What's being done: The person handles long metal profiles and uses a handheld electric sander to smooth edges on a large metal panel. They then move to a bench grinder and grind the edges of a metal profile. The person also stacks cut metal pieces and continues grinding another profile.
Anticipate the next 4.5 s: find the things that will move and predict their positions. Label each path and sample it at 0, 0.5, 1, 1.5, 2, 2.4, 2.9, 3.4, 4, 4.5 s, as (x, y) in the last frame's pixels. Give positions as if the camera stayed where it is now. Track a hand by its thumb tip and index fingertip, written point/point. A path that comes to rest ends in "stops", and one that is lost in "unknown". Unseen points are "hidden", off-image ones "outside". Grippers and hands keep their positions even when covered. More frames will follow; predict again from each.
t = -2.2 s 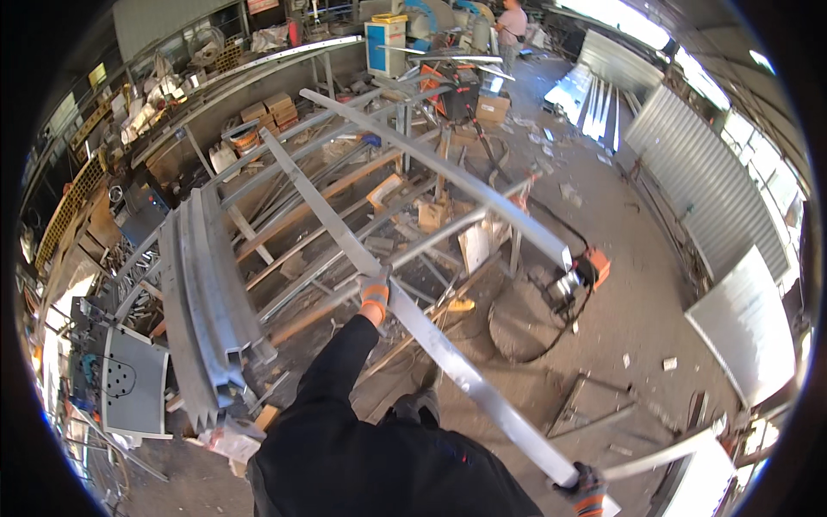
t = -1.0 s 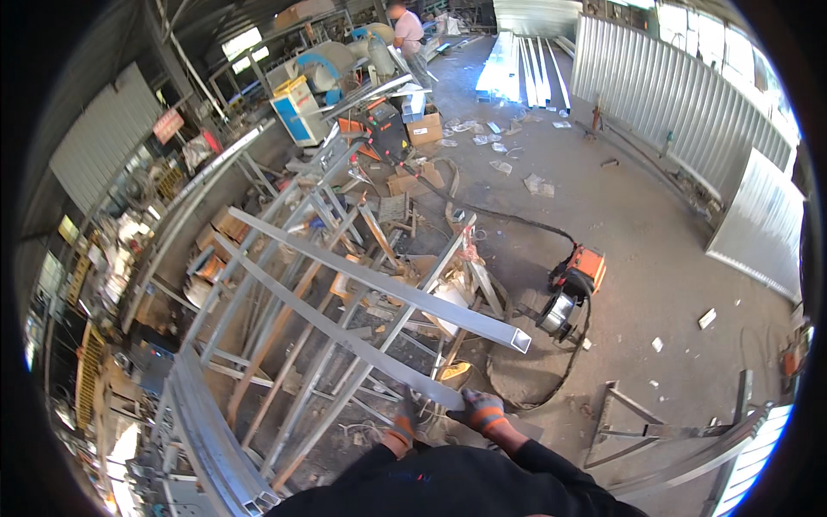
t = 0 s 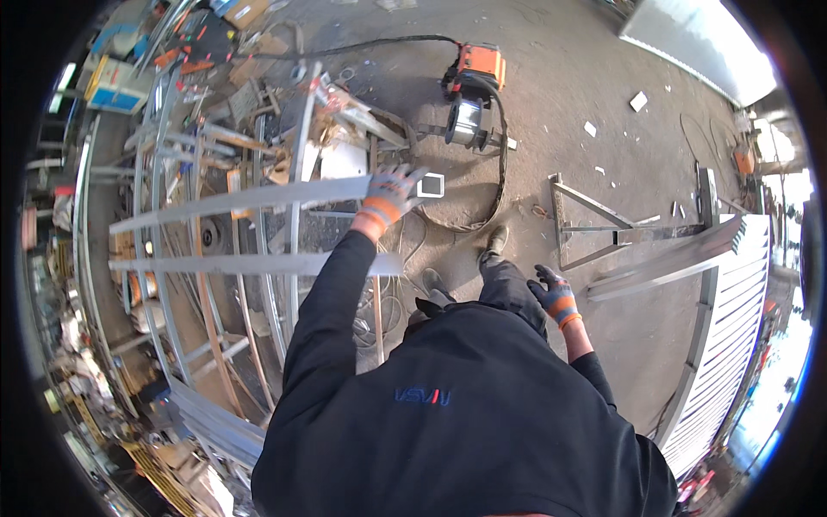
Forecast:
long square metal tube: (258, 198) (221, 215) (190, 320) stops
left hand: (419, 201)/(423, 168) (389, 212)/(370, 185) (502, 122)/(490, 124) outside outside outside outside outside outside outside
right hand: (531, 285)/(538, 268) (586, 209)/(591, 198) (604, 79)/(604, 75) (594, 33)/(595, 38) outside outside outside outside outside outside

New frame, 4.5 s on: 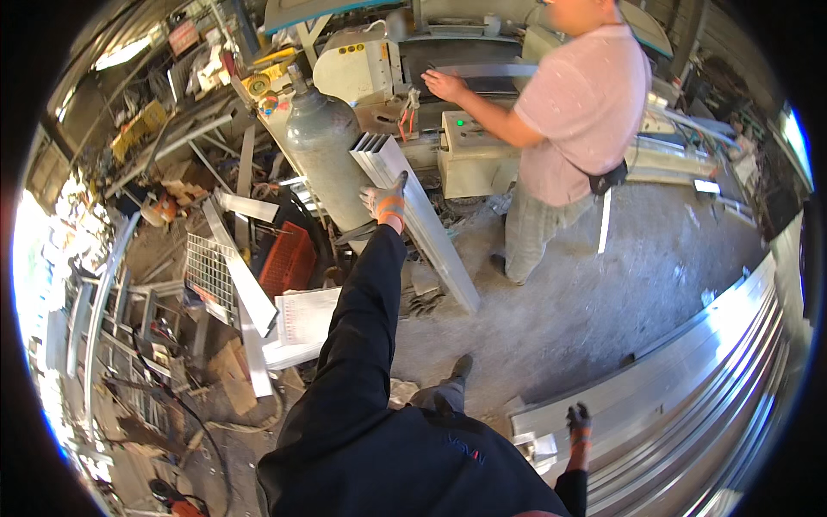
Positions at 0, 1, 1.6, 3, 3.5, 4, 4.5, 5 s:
bundle of rectangular metal tubes: (605, 220) (605, 220) (605, 220) (605, 220) (605, 220) (605, 220) (576, 159) (580, 155)
left hand: (406, 174)/(358, 189) (503, 325)/(491, 306) (561, 317)/(554, 311) (674, 254)/(666, 256) (674, 211)/(666, 213) (657, 187)/(649, 191) (617, 124)/(603, 118) (619, 124)/(606, 116)
right hand: (570, 408)/(576, 402) (567, 407)/(569, 407) (578, 415)/(572, 421) (718, 300)/(716, 304) (707, 253)/(706, 256) (689, 201)/(689, 204) (686, 167)/(684, 168) (672, 153)/(669, 153)

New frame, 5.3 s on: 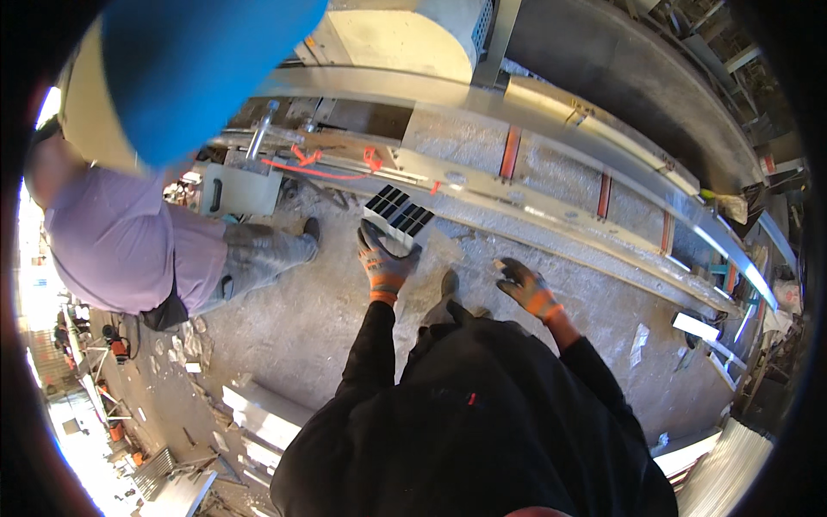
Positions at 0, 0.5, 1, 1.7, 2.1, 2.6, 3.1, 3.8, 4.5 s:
bundle of rectangular metal tubes: (394, 230) (389, 368) (412, 353) (594, 450) (633, 484) (658, 509) (701, 482) (751, 434) (790, 360)
left hand: (418, 248)/(362, 221) (413, 396)/(411, 374) (426, 421)/(423, 389) (611, 509)/(653, 493) (667, 509)/(692, 495) (711, 485)/(714, 484) (730, 410)/(733, 397) (761, 381)/(763, 374) (779, 327)/(778, 318)
right hand: (499, 288)/(503, 261) (422, 404)/(403, 352) (433, 431)/(445, 388) (617, 513)/(645, 501) (657, 506)/(664, 508) (686, 510)/outside (721, 480)/(721, 484) (760, 433)/(760, 435) unknown

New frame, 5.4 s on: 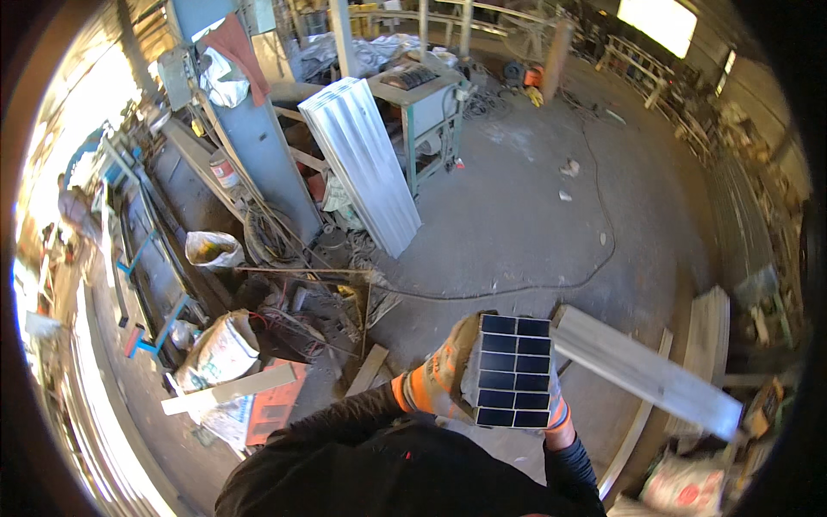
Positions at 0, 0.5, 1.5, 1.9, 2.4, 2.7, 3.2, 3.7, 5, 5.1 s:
bundle of rectangular metal tubes: (512, 371) (470, 192) (360, 192) (352, 191) (357, 194) (358, 191) (355, 198) (362, 199) stops
slim bunch of rectangular metal tubes: hidden hidden hidden hidden hidden hidden hidden (456, 98) (479, 109) (484, 110)
left hand: (481, 414)/(490, 331) (473, 152)/(425, 111) (388, 132)/(358, 137) (380, 140)/(354, 148) (381, 129)/(359, 134) (378, 120)/(362, 114) (379, 125)/(369, 118) (460, 108)/(454, 92) (539, 167)/(530, 176) (545, 167)/(533, 177)
right hand: (504, 395)/(519, 351) (487, 162)/(483, 131) (481, 98)/(470, 91) (410, 66)/(398, 57) (259, 22)/(248, 16) unknown

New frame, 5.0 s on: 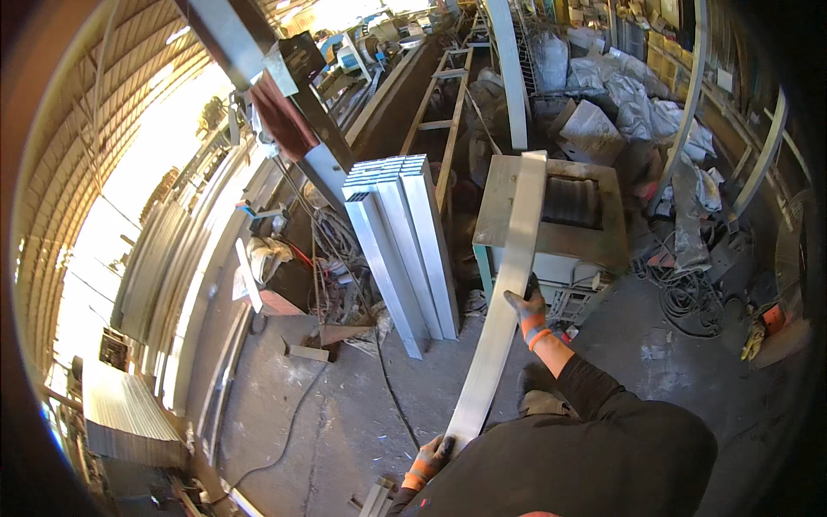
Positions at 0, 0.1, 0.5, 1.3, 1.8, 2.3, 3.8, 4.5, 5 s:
slim bunch of rectangular metal tubes: (507, 300) (516, 309) (549, 323) (565, 209) (564, 233) (537, 332) (566, 223) (549, 326) (558, 226)
left hand: (453, 443)/(446, 435) (460, 453)/(447, 439) (460, 475)/(440, 441) (562, 282)/(550, 270) (551, 344)/(539, 327) (492, 479)/(485, 455) (554, 303)/(546, 306) (506, 469)/(498, 463) (552, 346)/(534, 339)
right hand: (509, 289)/(521, 270) (520, 293)/(534, 277) (558, 289)/(584, 275) (560, 158)/(565, 146) (558, 197)/(561, 178) (536, 299)/(546, 271) (554, 186)/(556, 175) (538, 306)/(542, 290) (548, 198)/(556, 186)

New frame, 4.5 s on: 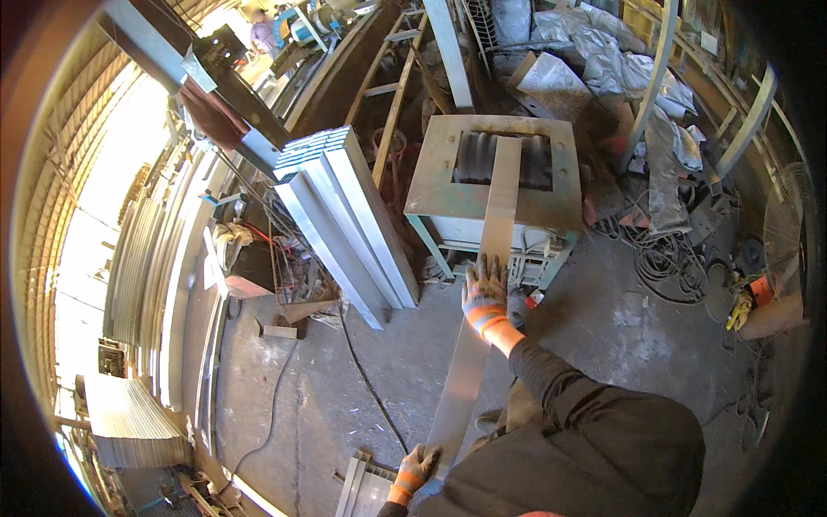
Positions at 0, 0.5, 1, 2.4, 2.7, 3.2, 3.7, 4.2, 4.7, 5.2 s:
slim bunch of rectangular metal tubes: (481, 304) (493, 189) (508, 153) (495, 223) (501, 170) (503, 186) (488, 292) (489, 295) (509, 157) (505, 176)
left hand: (441, 456)/(435, 448) (481, 328)/(460, 320) (498, 241)/(480, 229) (473, 349)/(460, 356) (497, 238)/(479, 252) (489, 281)/(493, 268) (457, 417)/(446, 418) (464, 457)/(438, 446) (507, 261)/(490, 254) (494, 296)/(476, 286)
right hand: (467, 282)/(473, 264) (486, 158)/(496, 143) (506, 117)/(511, 103) (500, 185)/(501, 167) (486, 132)/(499, 122) (492, 149)/(500, 135) (474, 255)/(483, 233) (477, 274)/(482, 247) (502, 132)/(500, 117) (499, 153)/(499, 142)

